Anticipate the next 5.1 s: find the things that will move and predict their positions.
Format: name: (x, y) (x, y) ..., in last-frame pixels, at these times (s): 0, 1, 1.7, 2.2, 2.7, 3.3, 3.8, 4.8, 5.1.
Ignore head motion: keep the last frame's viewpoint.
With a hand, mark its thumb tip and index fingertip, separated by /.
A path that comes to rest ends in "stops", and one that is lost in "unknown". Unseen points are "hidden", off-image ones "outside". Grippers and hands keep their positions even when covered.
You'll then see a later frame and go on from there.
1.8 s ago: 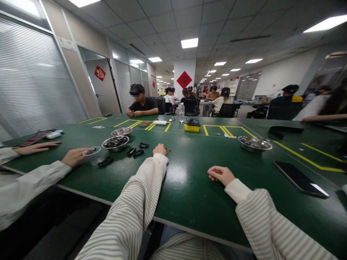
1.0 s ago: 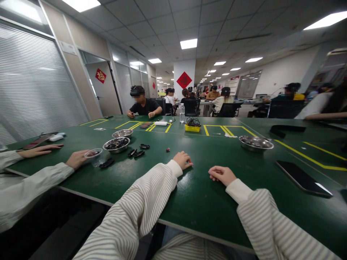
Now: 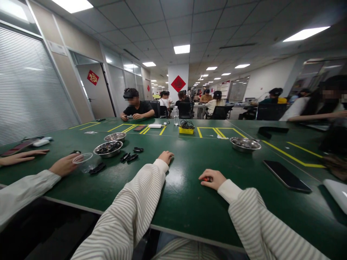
small orange-red plastic cap: (206, 180) (202, 178) (201, 173) (201, 173) (201, 173) (202, 174) hidden hidden (163, 152)
small dark metal-tipped connector: (171, 159) (194, 175) (197, 172) (197, 173) (198, 173) (199, 173) hidden hidden hidden
left hand: (170, 158)/(174, 157) (196, 177)/(197, 174) (198, 176)/(199, 172) (200, 176)/(200, 172) (200, 176)/(200, 172) (201, 177)/(200, 172) (200, 176)/(203, 171) (162, 153)/(163, 151) (159, 152)/(159, 149)
right hand: (201, 184)/(200, 181) (202, 181)/(201, 178) (201, 176)/(201, 174) stops

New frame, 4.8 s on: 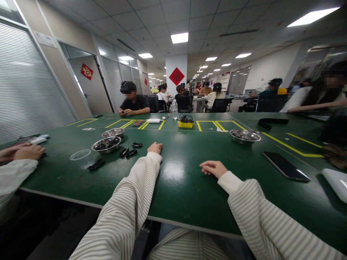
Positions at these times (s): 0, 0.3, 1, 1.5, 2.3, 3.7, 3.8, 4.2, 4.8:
small orange-red plastic cap: hidden (162, 146) (162, 146) (162, 146) (203, 170) (202, 168) stops
small dark metal-tipped connector: hidden hidden (158, 146) (158, 146) (185, 160) (198, 169) stops
left hand: (161, 148)/(162, 145) (159, 147)/(158, 143) (180, 158)/(178, 156) (196, 164)/(191, 159) (186, 163)/(188, 160) (200, 174)/(200, 169) (200, 172)/(200, 169) (200, 168)/(201, 165) (201, 169)/(201, 166)

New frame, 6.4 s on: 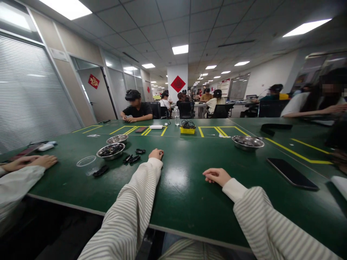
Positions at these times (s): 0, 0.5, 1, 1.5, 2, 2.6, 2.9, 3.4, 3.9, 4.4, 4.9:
small orange-red plastic cap: (179, 161) (161, 153) hidden hidden hidden (207, 177) (205, 173) stops
small dark metal-tipped connector: (162, 154) (161, 154) (159, 154) (158, 154) (164, 154) (200, 176) (202, 173) stops
left hand: (162, 154)/(163, 152) (159, 153)/(159, 150) (171, 156)/(171, 155) (212, 187)/(210, 179) (163, 155)/(164, 155) (202, 181)/(201, 177) (202, 176)/(201, 174) stops
right hand: (205, 176)/(203, 175) (205, 176)/(203, 176) (205, 176)/(203, 176) (209, 170)/(206, 169) (208, 186)/(208, 185) (206, 182)/(206, 179) (204, 177)/(204, 174) (205, 174)/(202, 171) (206, 173)/(203, 170) (205, 174)/(203, 171) (205, 175)/(203, 173)

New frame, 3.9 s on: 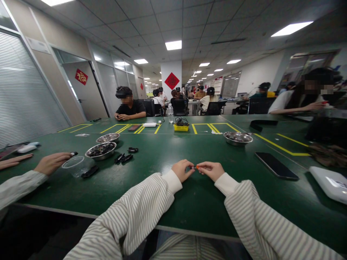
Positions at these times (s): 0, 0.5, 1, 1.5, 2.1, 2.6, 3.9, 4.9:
small orange-red plastic cap: (197, 167) (197, 168) (197, 169) hidden hidden (156, 151) (156, 151) (199, 172)
small dark metal-tipped connector: (193, 168) (193, 168) (193, 169) hidden hidden hidden (152, 152) (194, 173)
left hand: (194, 171)/(194, 168) (195, 171)/(194, 168) (195, 171)/(195, 169) (192, 170)/(194, 167) (156, 152)/(157, 150) (154, 151)/(154, 148) (183, 162)/(183, 157) (195, 178)/(196, 172)
right hand: (198, 169)/(196, 166) (198, 170)/(196, 168) (197, 171)/(196, 169) (197, 171)/(194, 171) (198, 173)/(195, 173) (198, 173)/(195, 173) (197, 174)/(195, 170) (198, 174)/(198, 173)

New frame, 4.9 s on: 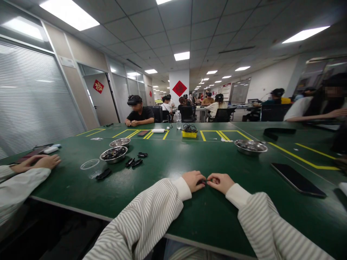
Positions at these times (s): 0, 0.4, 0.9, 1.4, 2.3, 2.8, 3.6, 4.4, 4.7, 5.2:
small orange-red plastic cap: (208, 181) (208, 182) (208, 179) (207, 177) (207, 179) (189, 169) (166, 156) stops
small dark metal-tipped connector: (204, 182) (203, 182) (204, 180) (203, 177) (204, 179) hidden hidden hidden (162, 156) (162, 156)
left hand: (205, 187)/(206, 181) (205, 186)/(203, 183) (205, 184)/(205, 181) (204, 181)/(203, 178) (204, 182)/(205, 177) (207, 183)/(209, 179) (162, 157)/(163, 154) (168, 158)/(168, 157) (195, 172)/(193, 170) (182, 161)/(180, 157)

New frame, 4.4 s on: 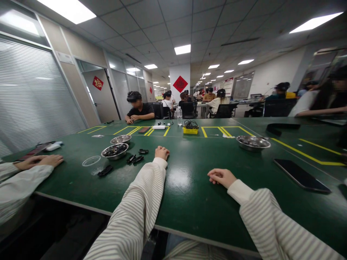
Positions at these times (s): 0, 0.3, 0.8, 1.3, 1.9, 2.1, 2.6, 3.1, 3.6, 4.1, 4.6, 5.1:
small orange-red plastic cap: (167, 152) (167, 152) (167, 152) (206, 179) (208, 173) (210, 175) (207, 176) (207, 173) (208, 171) (207, 173) (207, 173) hidden
small dark metal-tipped connector: hidden (163, 152) (163, 152) (168, 155) (192, 168) (203, 174) (202, 175) (204, 172) (204, 171) (205, 173) (205, 173) hidden
left hand: (169, 154)/(169, 153) (196, 168)/(194, 166) (183, 157)/(181, 153) (168, 155)/(170, 155) (202, 177)/(205, 172) (204, 178)/(206, 174) (204, 178)/(204, 174) (205, 175)/(206, 173) (205, 174)/(205, 171) (207, 175)/(207, 173) (206, 175)/(209, 171) (170, 155)/(170, 154)
right hand: (209, 177)/(208, 177) (210, 173)/(209, 172) (209, 177)/(208, 175) (208, 183)/(205, 182) (212, 175)/(208, 175) (212, 177)/(209, 178) (211, 181)/(206, 177) (209, 176)/(208, 174) (210, 173)/(208, 171) (209, 174)/(209, 173) stops

